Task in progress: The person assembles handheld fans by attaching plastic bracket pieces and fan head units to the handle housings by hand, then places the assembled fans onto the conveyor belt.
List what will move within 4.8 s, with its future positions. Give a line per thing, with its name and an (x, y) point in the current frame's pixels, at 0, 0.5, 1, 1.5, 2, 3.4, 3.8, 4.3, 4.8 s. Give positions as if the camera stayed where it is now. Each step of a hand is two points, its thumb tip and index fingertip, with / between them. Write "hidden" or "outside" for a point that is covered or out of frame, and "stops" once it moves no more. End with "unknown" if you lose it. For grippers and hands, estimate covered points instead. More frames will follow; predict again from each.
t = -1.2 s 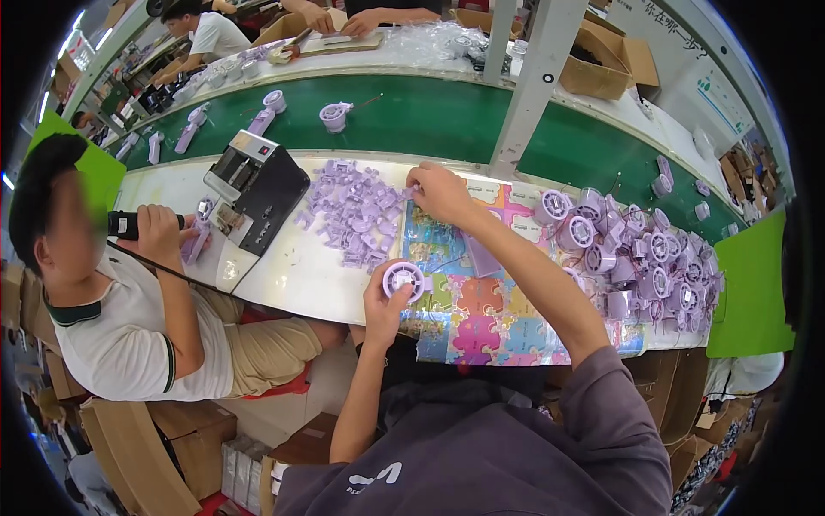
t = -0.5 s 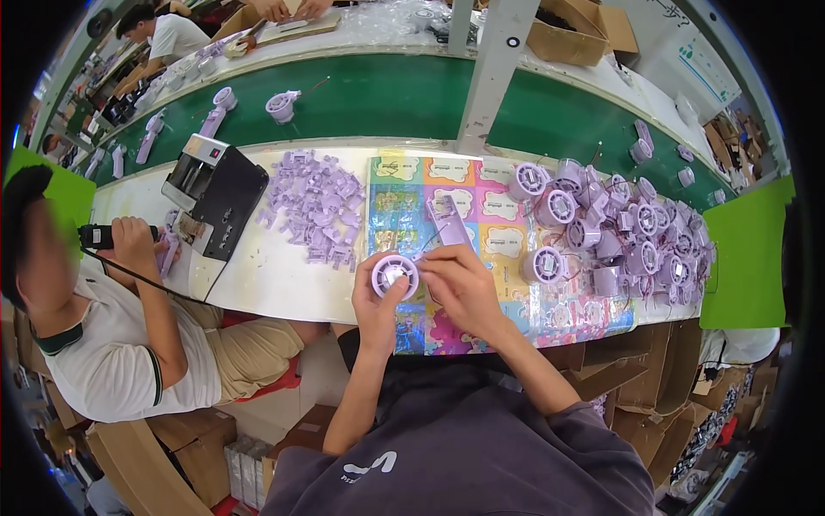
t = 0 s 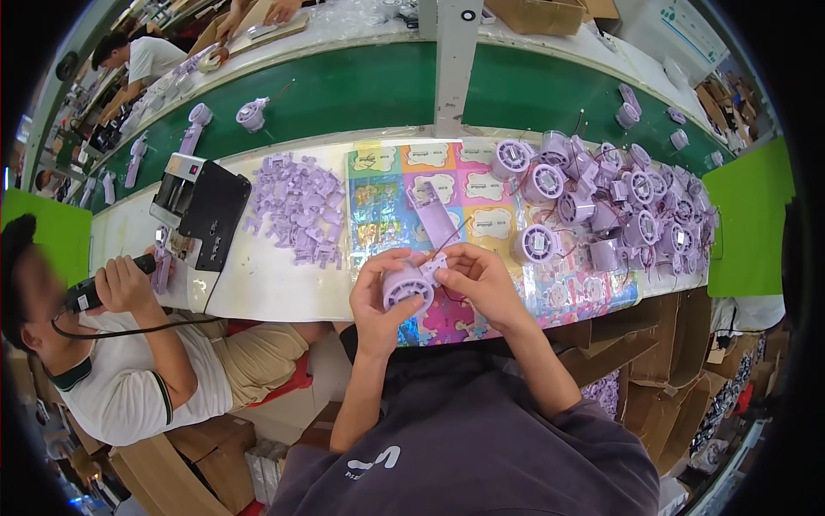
purple round fan head: (407, 289) (410, 307) (439, 318) (521, 277) (533, 260) (379, 108) (335, 75) stops
small purple bracket piece: (434, 266) (437, 287) (459, 295) (481, 277) (503, 258) (371, 129) (333, 92) stops
purple handle housing: (433, 215) (433, 215) (433, 215) (433, 215) (436, 241) (363, 156) (331, 109) stops
purple round fan head: (251, 116) (251, 116) (251, 116) (251, 116) (251, 116) (251, 116) (251, 116) (223, 104) (424, 63)
left hand: (418, 294)/(396, 261) (424, 295)/(421, 281) (440, 300)/(440, 291) (469, 246)/(438, 206) (440, 268)/(438, 218) (381, 148)/(374, 146) (282, 93)/(271, 87) (210, 124)/(201, 125) (321, 137)/(309, 113)
right hand: (438, 274)/(434, 259) (434, 301)/(436, 279) (451, 312)/(452, 288) (491, 282)/(513, 250) (507, 274)/(528, 228) (454, 281)/(450, 246) (444, 276)/(443, 265) (439, 284)/(445, 275) (438, 283)/(444, 275)

